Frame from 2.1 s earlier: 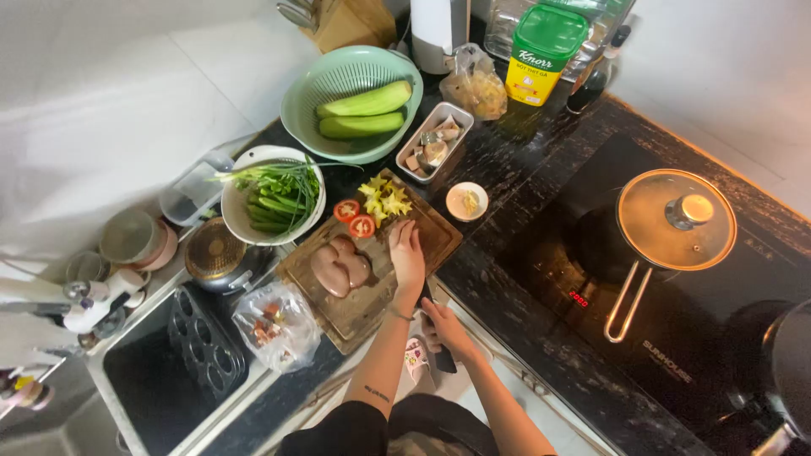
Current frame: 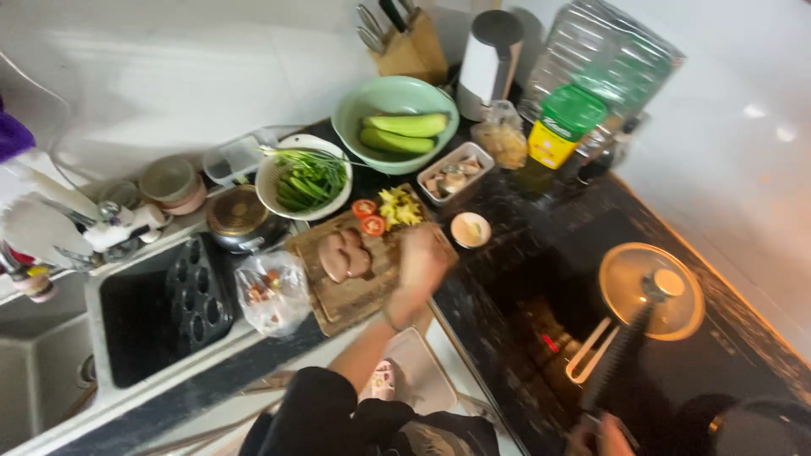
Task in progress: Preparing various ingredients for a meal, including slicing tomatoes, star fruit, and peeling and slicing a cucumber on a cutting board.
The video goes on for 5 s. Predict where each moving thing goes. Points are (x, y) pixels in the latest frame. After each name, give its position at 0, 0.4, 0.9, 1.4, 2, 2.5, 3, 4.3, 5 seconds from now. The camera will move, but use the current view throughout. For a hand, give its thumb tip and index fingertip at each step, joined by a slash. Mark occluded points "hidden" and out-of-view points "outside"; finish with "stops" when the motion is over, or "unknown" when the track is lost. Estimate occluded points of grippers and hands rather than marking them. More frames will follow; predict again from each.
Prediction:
black kitchen knife: hidden (507, 316) (473, 291) (470, 277) (469, 298) (480, 269) (463, 258) (463, 272) (461, 265)
red tomato half: (373, 225) (423, 236) (452, 239) (454, 234) stops
left hand: (449, 247)/(446, 233) (434, 247)/(415, 225) (446, 254)/(439, 230) (450, 248)/(441, 229) (451, 245)/(443, 231) (440, 242)/(433, 225) (439, 243)/(435, 228) (432, 245)/(430, 228) (431, 245)/(429, 231)

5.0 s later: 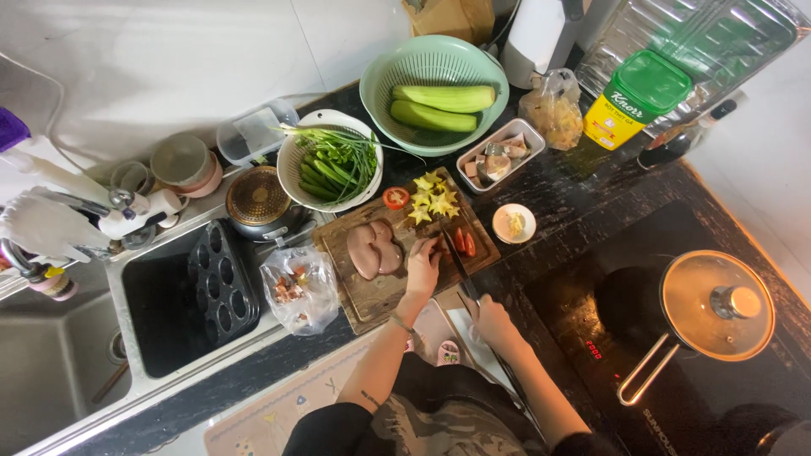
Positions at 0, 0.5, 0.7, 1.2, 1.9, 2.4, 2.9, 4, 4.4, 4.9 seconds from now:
black kitchen knife: (464, 275) (466, 288) (464, 282) (454, 283) (461, 282) (462, 283) (463, 279) (448, 271) stops
red tomato half: (395, 198) (395, 198) (395, 198) (400, 197) (437, 242) (437, 244) (431, 242) (432, 245) (422, 246) (427, 241)
left hand: (435, 253)/(435, 239) (438, 258)/(435, 235) (442, 254)/(434, 230) (408, 208)/(382, 186) (440, 254)/(429, 228) (443, 255)/(432, 232) (438, 252)/(426, 229) (434, 256)/(423, 238) (429, 251)/(415, 235) (432, 253)/(422, 235)
right hand: (466, 297)/(480, 307) (472, 309)/(486, 317) (471, 315)/(484, 323) (461, 309)/(473, 317) (468, 307)/(479, 312) (470, 306)/(480, 307) (470, 309)/(482, 316) (457, 294)/(464, 296) (467, 305)/(478, 310) (458, 301)/(472, 310)

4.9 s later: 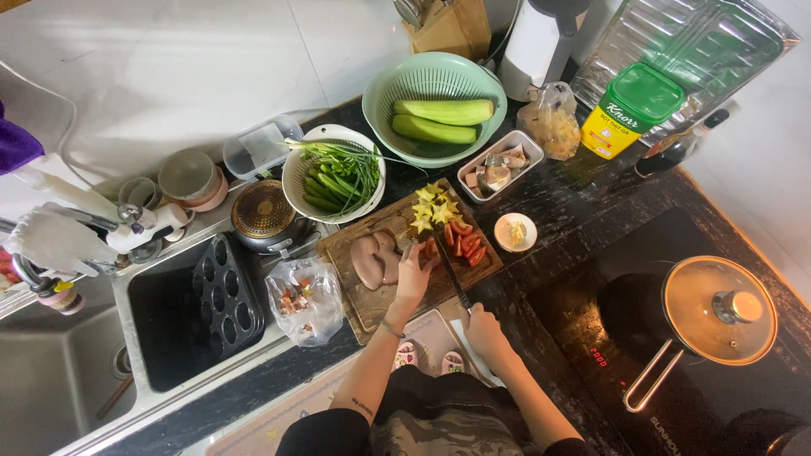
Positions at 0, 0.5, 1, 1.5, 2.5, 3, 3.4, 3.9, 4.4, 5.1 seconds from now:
black kitchen knife: (455, 281) (451, 277) (448, 273) (469, 272) (503, 325) (515, 306) (455, 294) (458, 301) (470, 298) (470, 299)
clear plastic bag of food scraps: (304, 300) (304, 300) (304, 300) (304, 300) (304, 300) (304, 300) (304, 300) (304, 300) (280, 321) (267, 309)
left hand: (434, 261)/(424, 244) (431, 262)/(424, 244) (428, 256)/(421, 241) (432, 247)/(422, 230) (432, 193)/(430, 179) (434, 206)/(434, 180) (347, 256)/(342, 245) (372, 257)/(346, 257) (316, 269)/(308, 270) (379, 257)/(358, 254)
right hand: (461, 308)/(474, 317) (457, 297)/(469, 303) (455, 294)/(463, 297) (473, 305)/(485, 320) (503, 346)/(509, 346) (514, 332)/(526, 327) (473, 328)/(480, 321) (467, 326)/(468, 327) (484, 332)/(485, 332) (483, 331)/(484, 331)

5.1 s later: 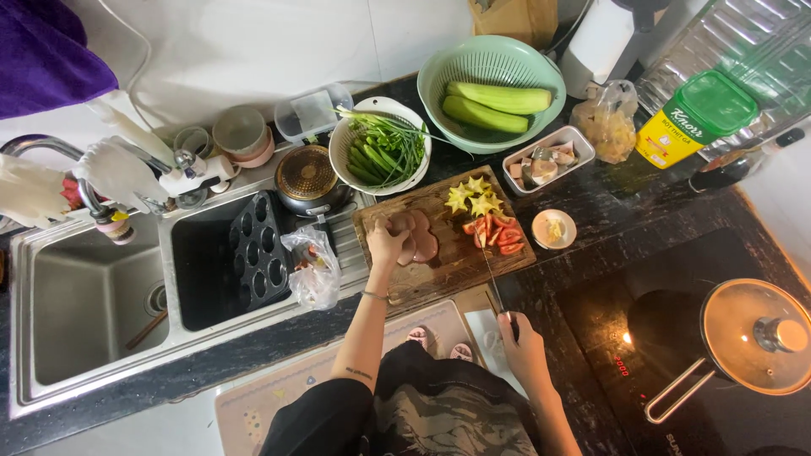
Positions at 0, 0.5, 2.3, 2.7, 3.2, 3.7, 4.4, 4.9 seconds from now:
black kitchen knife: (494, 284) (507, 288) hidden (530, 194) (478, 177) (488, 169) (496, 169) (504, 160)
large peeled cucumber: (501, 98) (501, 98) (483, 76) (446, 53) (438, 83) (453, 75) (481, 93) (494, 117)
left hand: (408, 230)/(389, 225) (403, 226)/(395, 212) (472, 103)/(475, 64) (438, 32)/(468, 54) (416, 62)/(446, 73) (430, 49)/(459, 59) (463, 59)/(487, 76) (473, 82)/(501, 99)

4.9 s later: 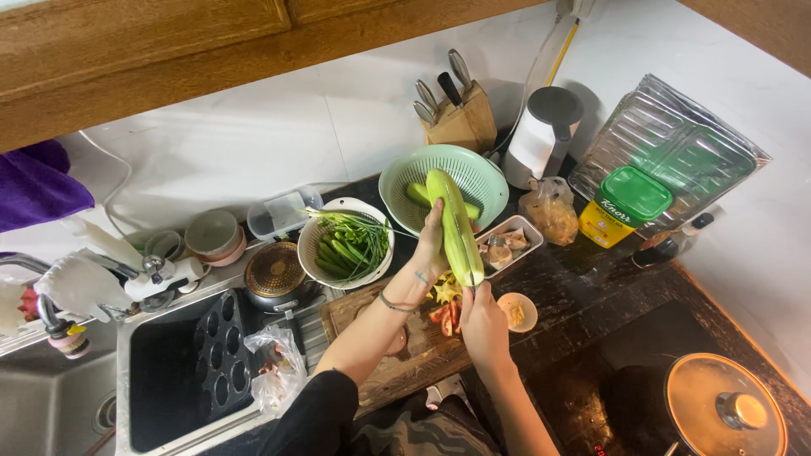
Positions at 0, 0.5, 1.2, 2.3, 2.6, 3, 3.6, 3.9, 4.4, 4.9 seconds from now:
black kitchen knife: (468, 260) (462, 275) (456, 274) (444, 228) (461, 225) (464, 220) (452, 201) (451, 198) (536, 179) (538, 204)
large peeled cucumber: (455, 228) (441, 231) (438, 235) (440, 234) (435, 238) (431, 246) (426, 237) (426, 239) (408, 253) (412, 198)
left hand: (436, 198)/(460, 209) (408, 177)/(413, 168) (407, 182)/(411, 176) (455, 228)/(429, 215) (449, 249)/(443, 220) (439, 261)/(432, 229) (439, 248)/(431, 216) (437, 252)/(432, 226) (423, 265)/(428, 227) (408, 209)/(408, 183)
right hand: (466, 290)/(476, 293) (462, 303)/(467, 292) (453, 303)/(466, 303) (473, 256)/(486, 245) (487, 252)/(499, 233) (489, 245)/(501, 225) (481, 229)/(491, 211) (478, 225)/(485, 207) (530, 209)/(540, 207) (546, 240)/(551, 238)

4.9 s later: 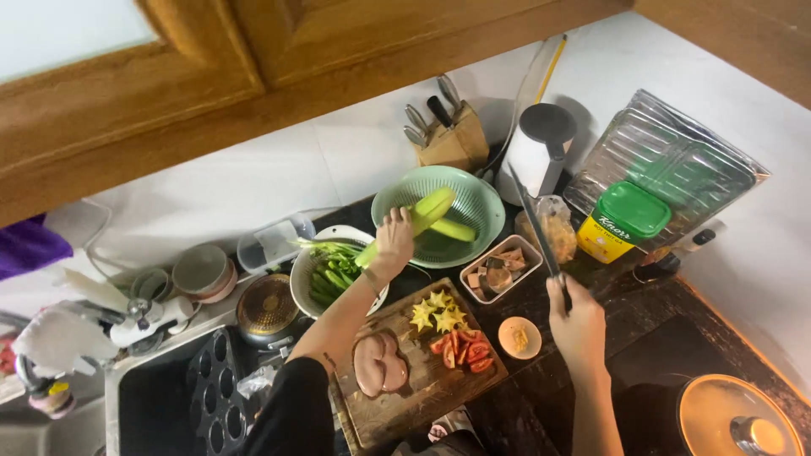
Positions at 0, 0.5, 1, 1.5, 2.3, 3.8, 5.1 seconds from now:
black kitchen knife: (541, 238) (529, 273) (495, 263) (461, 273) (456, 247) (444, 248) (442, 244)
large peeled cucumber: (408, 225) (418, 223) (423, 244) (417, 256) (402, 269) (398, 267) (395, 262)
left hand: (405, 236)/(403, 210) (433, 218)/(410, 208) (447, 244)/(438, 215) (433, 273)/(420, 236) (422, 279)/(412, 247) (422, 273)/(413, 234) (424, 266)/(411, 243)
right hand: (552, 279)/(556, 273) (540, 310)/(544, 308) (512, 305)/(516, 293) (476, 302)/(487, 292) (465, 269)/(472, 277) (452, 259)/(459, 268) (450, 264)/(459, 274)

